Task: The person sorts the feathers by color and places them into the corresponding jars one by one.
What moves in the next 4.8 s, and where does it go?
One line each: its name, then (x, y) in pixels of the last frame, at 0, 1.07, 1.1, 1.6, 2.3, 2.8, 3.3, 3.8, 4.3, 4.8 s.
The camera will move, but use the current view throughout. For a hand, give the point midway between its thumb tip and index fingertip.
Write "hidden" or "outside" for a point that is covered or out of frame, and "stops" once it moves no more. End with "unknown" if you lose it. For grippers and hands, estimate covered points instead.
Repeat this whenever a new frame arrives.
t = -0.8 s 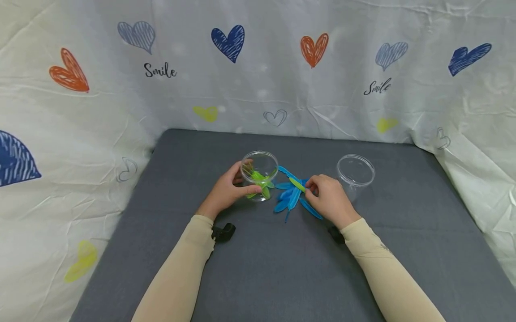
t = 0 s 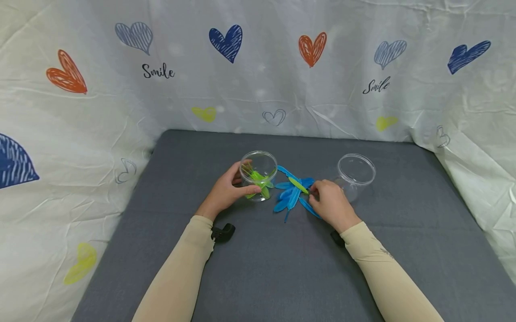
green feather: (298, 185) (299, 186) (298, 186) (296, 186) (291, 175) (279, 161) (270, 163) (263, 165) hidden hidden
right hand: (294, 193) (294, 197) (294, 197) (294, 197) (289, 185) (282, 171) (272, 167) (261, 165) (251, 164) (258, 166)

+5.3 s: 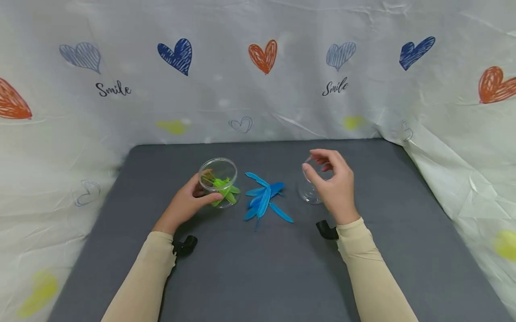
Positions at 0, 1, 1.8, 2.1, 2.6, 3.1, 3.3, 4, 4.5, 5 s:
narrow blue feather: (264, 202) (264, 202) (266, 197) (264, 196) (261, 203) (257, 211) (270, 200) (313, 160) (309, 169) hidden
left hand: (202, 181) (229, 193) (245, 222) (247, 223) (257, 219) (272, 187) (275, 172) (298, 148) (297, 156) (298, 161)
right hand: (289, 159) (300, 168) stops

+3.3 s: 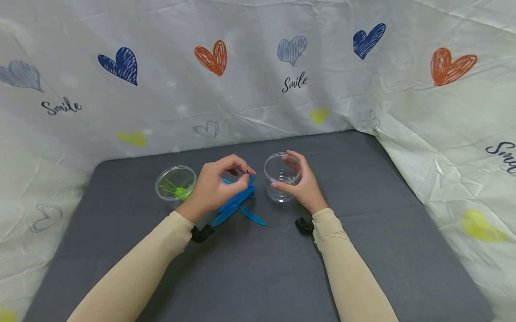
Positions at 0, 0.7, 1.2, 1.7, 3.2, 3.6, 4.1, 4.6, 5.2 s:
narrow blue feather: (232, 205) (275, 160) (273, 169) hidden (281, 182) stops
left hand: (234, 176) (256, 149) (258, 157) (261, 162) (223, 199) (221, 202) (221, 206) (222, 210) (221, 213)

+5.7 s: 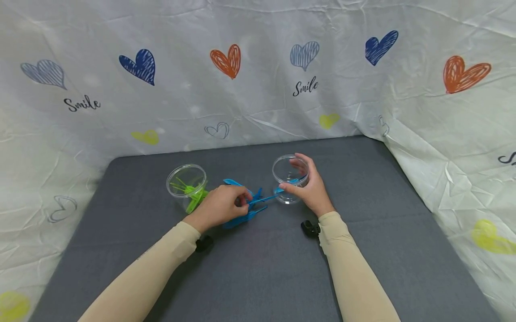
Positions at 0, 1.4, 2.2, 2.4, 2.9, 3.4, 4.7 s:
slim blue feather: (262, 199) (262, 185) (285, 170) (287, 172) hidden hidden hidden
wide dark blue feather: (252, 204) (252, 204) (252, 204) (252, 204) (252, 204) (252, 204) (240, 209)
left hand: (235, 202) (227, 170) (256, 155) (262, 157) (267, 160) (255, 162) (210, 211)

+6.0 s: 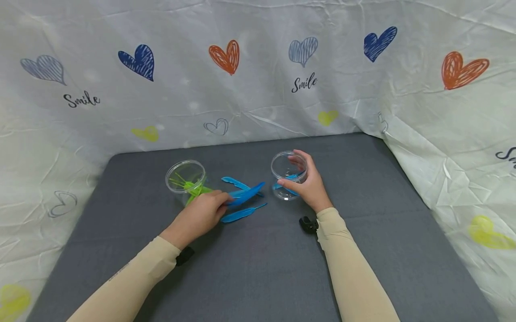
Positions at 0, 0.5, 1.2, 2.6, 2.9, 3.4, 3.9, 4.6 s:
wide dark blue feather: (246, 195) (250, 177) (274, 164) (283, 166) (285, 168) (280, 171) stops
left hand: (217, 203) (218, 187) (240, 172) (259, 162) (263, 163) (260, 161) (264, 167) (249, 178)

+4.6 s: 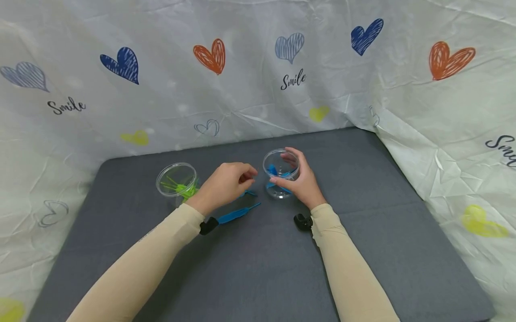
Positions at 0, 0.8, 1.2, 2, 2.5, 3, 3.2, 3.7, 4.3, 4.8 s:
blue feather: (235, 215) (235, 215) (230, 219) (258, 204) hidden hidden hidden (265, 157) (288, 160) (291, 166)
left hand: (241, 178) (245, 201) (243, 201) (243, 202) (242, 192) (244, 160) (246, 147) (255, 137) (263, 145) (265, 154)

